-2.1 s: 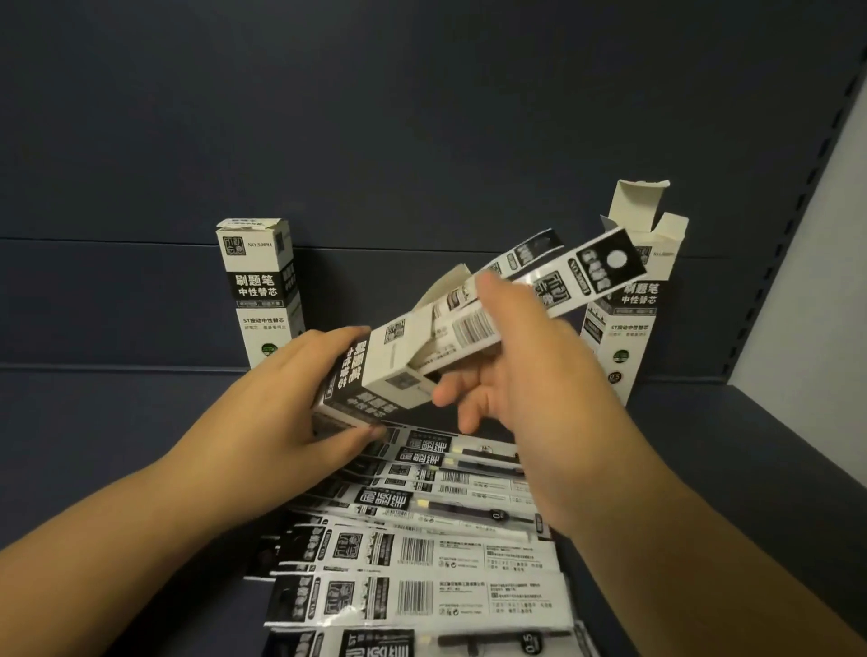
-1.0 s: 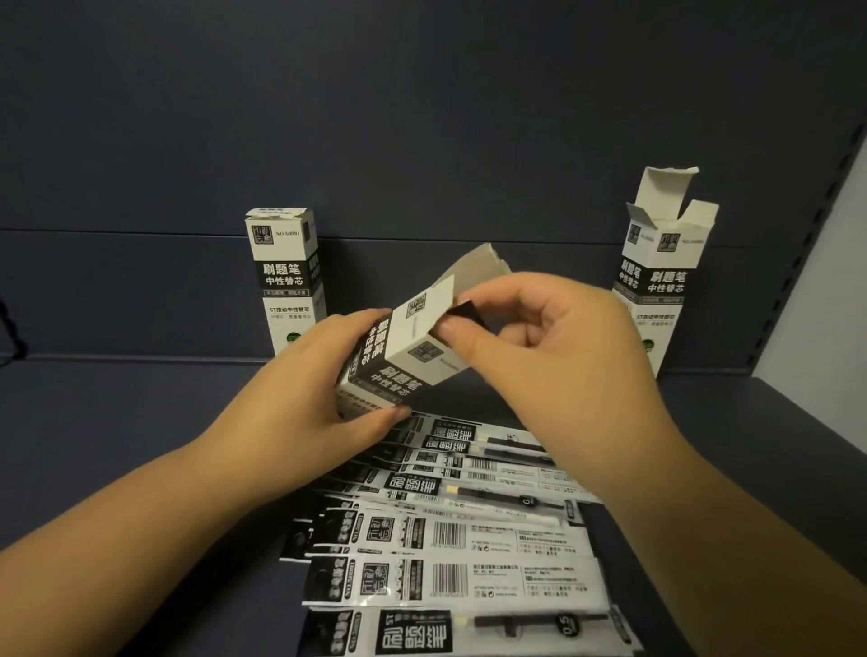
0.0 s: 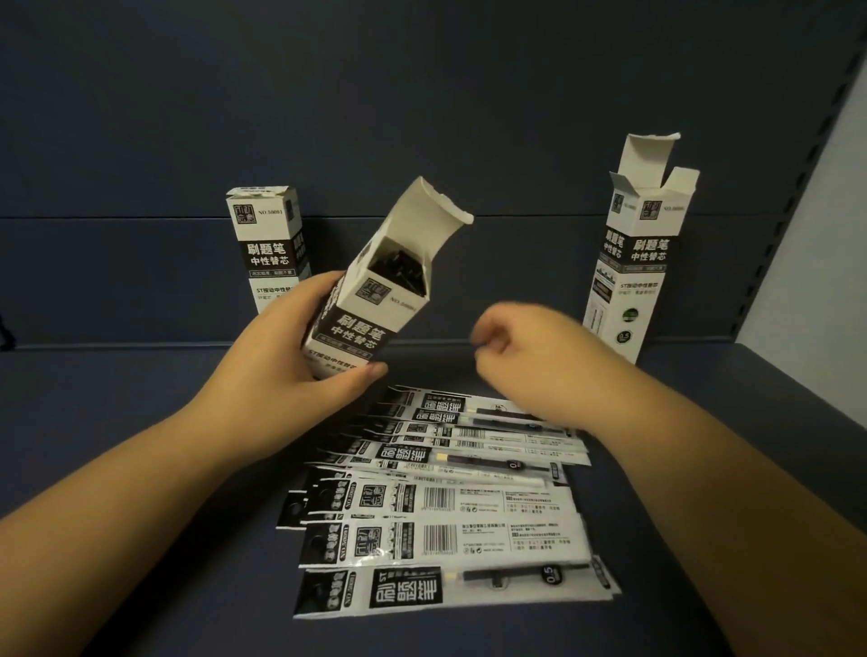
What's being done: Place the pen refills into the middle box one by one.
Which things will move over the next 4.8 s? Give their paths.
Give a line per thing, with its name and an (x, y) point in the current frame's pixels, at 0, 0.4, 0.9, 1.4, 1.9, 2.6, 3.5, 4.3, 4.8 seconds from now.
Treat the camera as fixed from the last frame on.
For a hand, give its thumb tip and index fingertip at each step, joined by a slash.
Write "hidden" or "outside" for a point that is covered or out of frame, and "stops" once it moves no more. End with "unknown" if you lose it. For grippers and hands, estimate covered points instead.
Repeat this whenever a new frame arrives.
white and black refill box: (363, 314) (358, 312) (361, 312) (358, 313) (354, 312) (362, 320) (378, 335) (384, 336) (390, 348)
bunch of packaged pen refills: (470, 406) (480, 408) (486, 377) (492, 379) (499, 349) (515, 263) (553, 237) (482, 275) hidden
left hand: (388, 372)/(375, 282) (384, 371)/(372, 284) (385, 373)/(373, 278) (385, 370)/(373, 285) (383, 372)/(371, 285) (382, 376)/(380, 290) (389, 393)/(384, 291) (393, 398)/(389, 289) (396, 407)/(398, 305)
right hand: (477, 348)/(469, 341) (471, 410)/(472, 410) (480, 385)/(474, 379) (485, 391)/(484, 386) (497, 358)/(511, 377) (497, 250)/(487, 259) (496, 239)/(504, 243) (461, 268)/(449, 290) (413, 320)/(417, 337)

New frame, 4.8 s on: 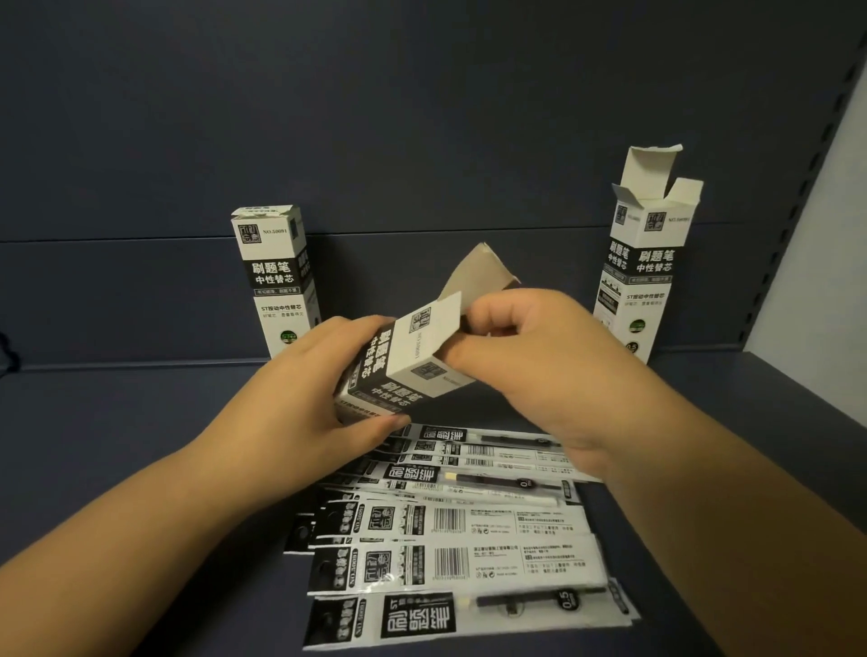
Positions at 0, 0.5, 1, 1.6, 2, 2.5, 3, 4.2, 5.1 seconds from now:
white and black refill box: (397, 366) (402, 371) (385, 350) (380, 346) (382, 345) (378, 345) (368, 338) (392, 358) (403, 363)
bunch of packaged pen refills: (477, 436) (477, 436) (477, 436) (477, 436) (471, 431) (488, 393) (526, 286) (577, 231) (535, 245)
left hand: (403, 426)/(404, 322) (407, 428)/(413, 326) (398, 408)/(391, 313) (396, 406)/(392, 315) (394, 406)/(388, 310) (396, 400)/(389, 311) (393, 397)/(386, 305) (404, 420)/(405, 320) (411, 428)/(414, 323)
right hand: (420, 339)/(425, 356) (421, 345)/(428, 356) (484, 308)/(492, 331) (458, 465)/(458, 411) (477, 435)/(483, 456) (503, 397)/(499, 420) (513, 290)/(507, 304) (545, 230)/(529, 251) (473, 281)/(463, 304)

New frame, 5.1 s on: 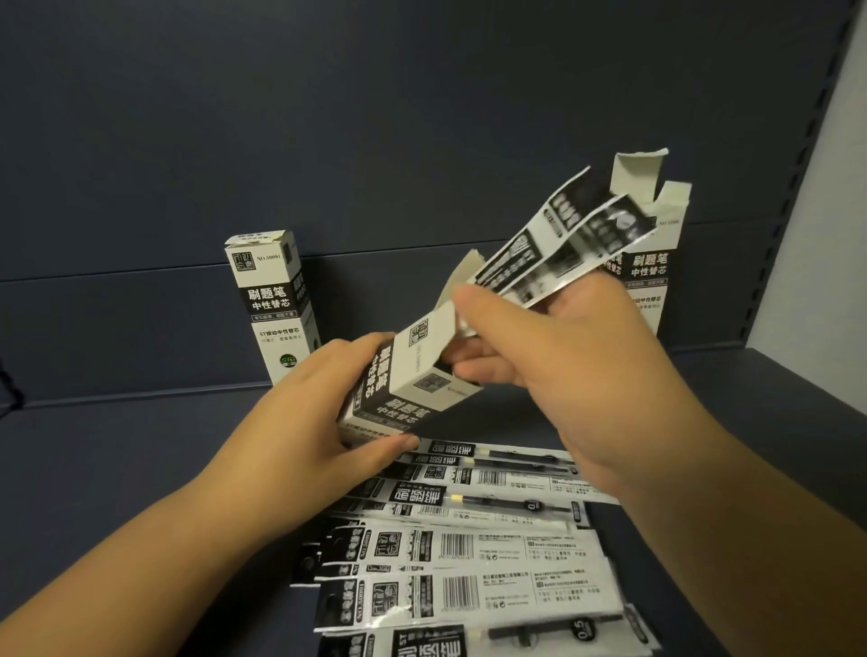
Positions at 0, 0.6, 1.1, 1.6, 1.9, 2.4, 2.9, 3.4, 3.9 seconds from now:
white and black refill box: (402, 383) (402, 384) (400, 386) (407, 396) (405, 389) (371, 368) stops
bunch of packaged pen refills: (522, 271) (485, 307) (475, 335) hidden hidden hidden hidden hidden hidden
bunch of packaged pen refills: (490, 456) (490, 456) (490, 456) (490, 456) (490, 456) (490, 456) (482, 463) (481, 458) (485, 436)
left hand: (413, 449)/(411, 342) (410, 447)/(405, 341) (406, 453)/(406, 345) (413, 457)/(418, 351) (417, 457)/(417, 346) (399, 441)/(386, 332) stops
right hand: (466, 300)/(458, 323) (438, 319)/(430, 347) (418, 356)/(408, 360) (421, 373)/(408, 370) (424, 374)/(412, 357) (464, 433)/(481, 400) (474, 473)/(472, 458) (480, 453)/(475, 458) (498, 437)/(481, 452)

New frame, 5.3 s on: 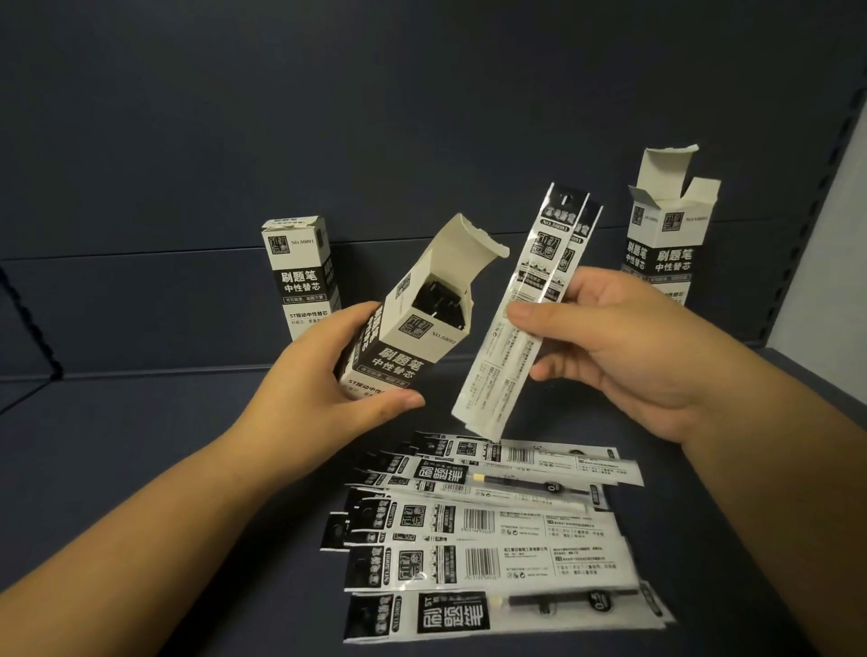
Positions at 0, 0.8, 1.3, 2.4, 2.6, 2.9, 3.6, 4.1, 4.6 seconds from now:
white and black refill box: (400, 343) (390, 337) (404, 351) (427, 359) (425, 360) (420, 350) (432, 365) (435, 369) (439, 373)
bunch of packaged pen refills: (526, 312) (550, 271) (597, 240) (563, 268) (559, 281) (563, 277) (529, 300) (515, 319) hidden
left hand: (426, 404)/(416, 316) (418, 401)/(403, 309) (427, 413)/(420, 314) (444, 427)/(440, 323) (443, 425)/(438, 324) (443, 415)/(431, 317) (446, 428)/(433, 325) (441, 433)/(434, 324) (450, 438)/(441, 329)
right hand: (509, 314)/(500, 309) (546, 249)/(528, 242) (573, 229)/(556, 235) (498, 284)/(517, 344) (521, 279)/(507, 300) (528, 275)/(511, 283) (487, 318)/(482, 316) (477, 347)/(469, 325) (459, 349)/(449, 345)

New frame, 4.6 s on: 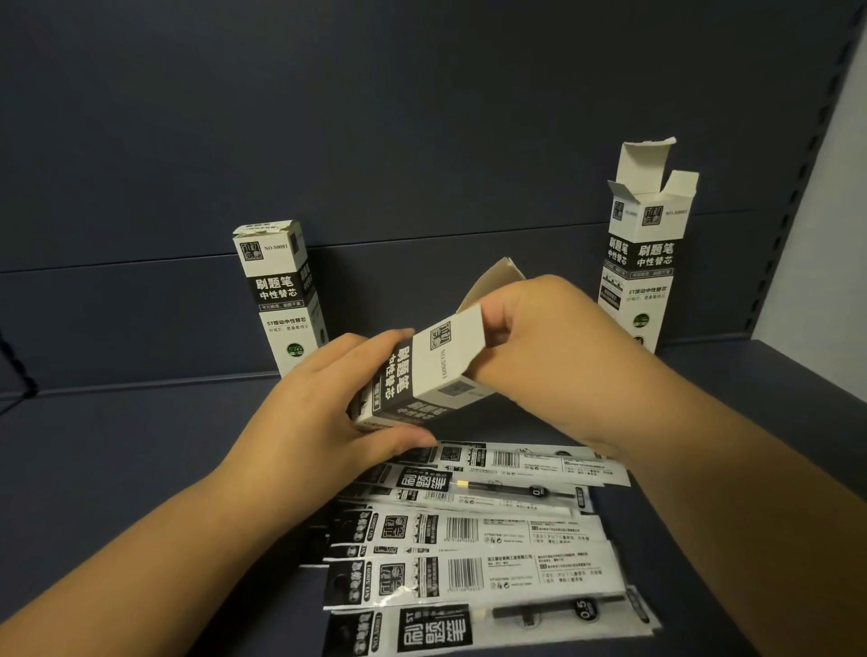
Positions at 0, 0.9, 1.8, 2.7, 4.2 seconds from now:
white and black refill box: (419, 378) (389, 344) (374, 390) (377, 396) (454, 301)
left hand: (431, 445)/(420, 332) (433, 417)/(405, 306) (427, 386)/(354, 220) (448, 391)/(343, 199) (459, 341)/(453, 300)
right hand: (437, 354)/(426, 350) (452, 300)/(458, 263) (420, 285)/(405, 216) (441, 249)/(404, 249) (478, 344)/(458, 301)

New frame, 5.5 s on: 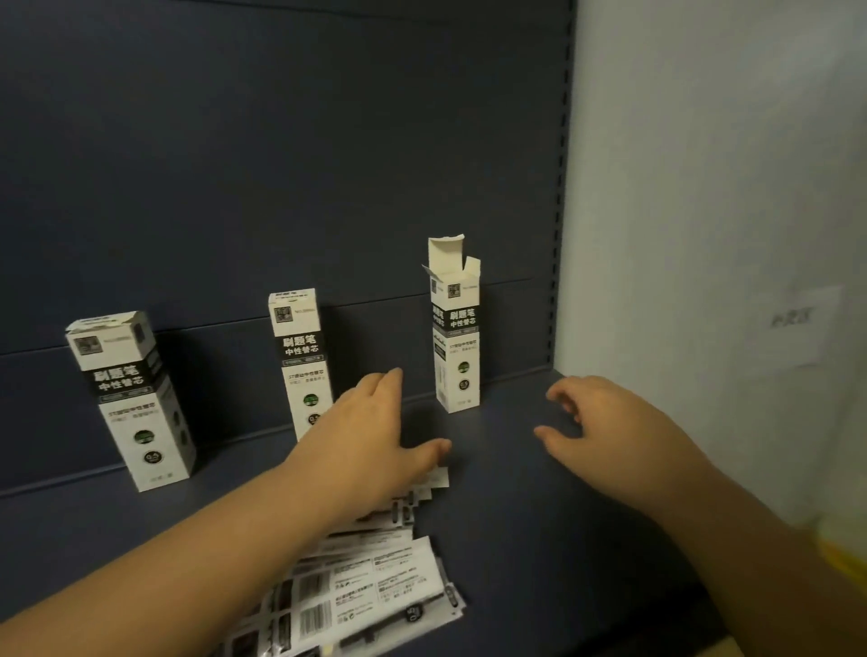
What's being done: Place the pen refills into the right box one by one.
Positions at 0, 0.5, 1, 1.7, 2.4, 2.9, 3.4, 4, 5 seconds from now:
white and black refill box: (457, 336) (457, 335) (459, 342) (253, 361) (209, 423) (208, 430) (194, 438) (189, 428) (209, 437)
bunch of packaged pen refills: (316, 522) (316, 522) (316, 522) (316, 522) (316, 522) (339, 488) (339, 443) (326, 410) (362, 331)
left hand: (454, 434)/(402, 352) (486, 369)/(437, 351) (478, 359)/(451, 340) (286, 380)/(241, 327) (235, 464)/(207, 397) (233, 478)/(203, 404) (224, 478)/(202, 406) (220, 470)/(195, 404) (227, 478)/(217, 408)
right hand: (534, 421)/(542, 386) (614, 455)/(624, 419) (601, 463)/(612, 428) (358, 457)/(366, 414) (307, 506)/(332, 474) (350, 485)/(350, 494) (335, 451)/(331, 464) (322, 411)/(306, 414) (327, 350)/(325, 354)

